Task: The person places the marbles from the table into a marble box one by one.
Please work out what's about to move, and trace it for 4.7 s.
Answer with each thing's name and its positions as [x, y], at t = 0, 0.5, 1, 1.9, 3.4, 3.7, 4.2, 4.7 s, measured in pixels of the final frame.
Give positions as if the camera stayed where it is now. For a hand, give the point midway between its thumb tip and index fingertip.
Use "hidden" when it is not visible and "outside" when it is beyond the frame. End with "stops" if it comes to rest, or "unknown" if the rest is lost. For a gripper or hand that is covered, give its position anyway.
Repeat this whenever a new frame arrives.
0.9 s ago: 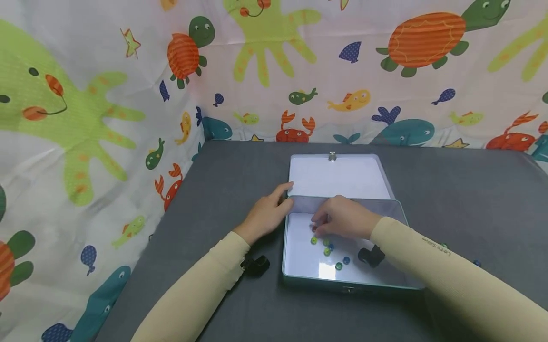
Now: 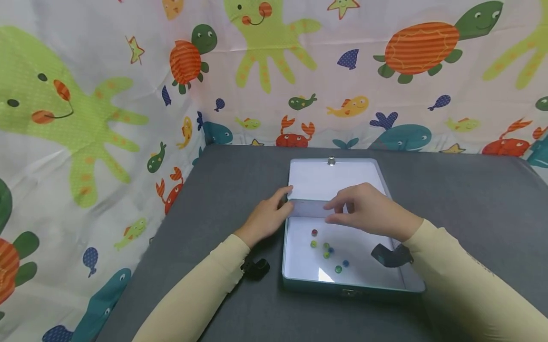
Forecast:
green marble: hidden hidden [444, 250] [444, 250] [441, 247] [440, 246] [433, 238] [417, 214]
right hand: [326, 218] [349, 216] [375, 216] [423, 226] [443, 249] [440, 246] [433, 240] [415, 216]

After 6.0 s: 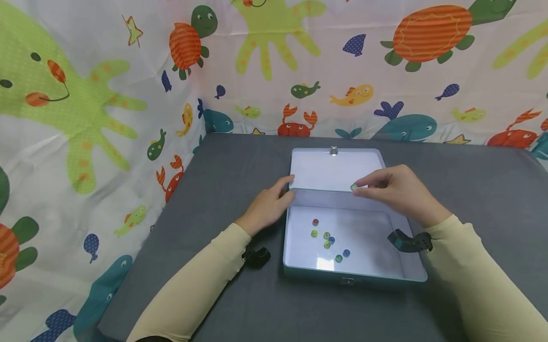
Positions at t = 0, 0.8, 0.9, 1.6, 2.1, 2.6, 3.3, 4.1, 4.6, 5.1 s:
green marble: [354, 187] [316, 193] [313, 198] [304, 211] [304, 222] [305, 226] stops
right hand: [356, 192] [319, 198] [316, 201] [307, 215] [307, 223] [308, 227] [310, 224] [327, 197] [369, 188] [406, 196]

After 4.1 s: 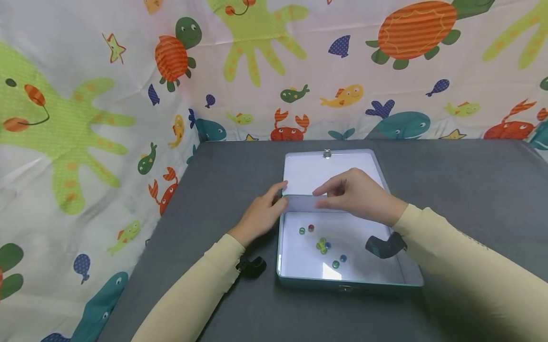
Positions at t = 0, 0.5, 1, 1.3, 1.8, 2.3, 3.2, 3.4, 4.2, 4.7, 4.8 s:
blue marble: [473, 256] [473, 256] [473, 256] [473, 256] [473, 256] [473, 256] [475, 254] [473, 253] [471, 249] [459, 232] [449, 226]
right hand: [318, 202] [360, 191] [398, 197] [415, 205] [432, 224] [457, 241] [474, 250] [473, 251] [469, 250] [455, 233] [447, 228]

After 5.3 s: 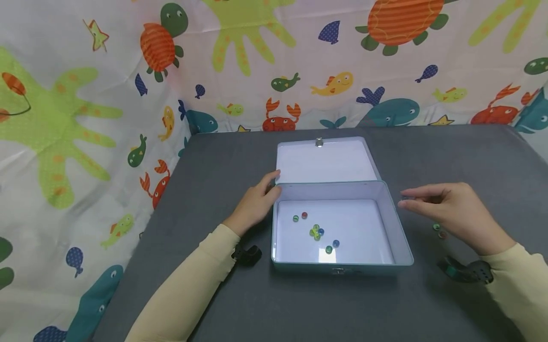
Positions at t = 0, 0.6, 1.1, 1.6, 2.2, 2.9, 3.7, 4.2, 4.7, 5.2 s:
blue marble: [402, 199] [366, 183] [339, 173] [312, 185] [295, 204] [298, 225] [300, 227] [304, 230] stops
right hand: [402, 201] [367, 186] [339, 177] [312, 188] [294, 208] [298, 229] [299, 227] [295, 217] [310, 204] [342, 200]

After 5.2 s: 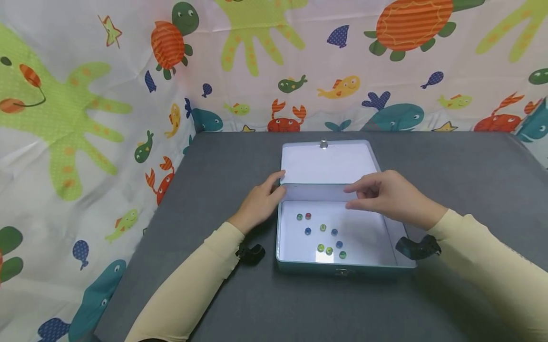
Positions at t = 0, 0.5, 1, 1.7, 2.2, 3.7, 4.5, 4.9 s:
red marble: hidden [445, 238] [445, 238] [447, 237] [448, 237] [441, 211] [398, 184] [369, 177]
right hand: [348, 201] [385, 200] [415, 206] [441, 230] [444, 234] [437, 213] [397, 187] [370, 181]

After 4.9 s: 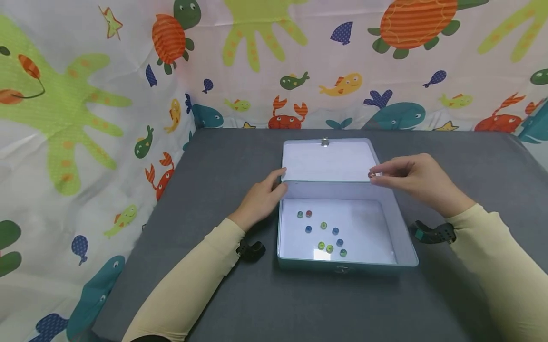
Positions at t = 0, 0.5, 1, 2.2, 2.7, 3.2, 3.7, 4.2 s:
red marble: [372, 175] [331, 176] [310, 187] [304, 220] [305, 221] stops
right hand: [373, 179] [332, 179] [313, 191] [306, 224] [306, 218] [308, 210] [332, 201] [366, 202]

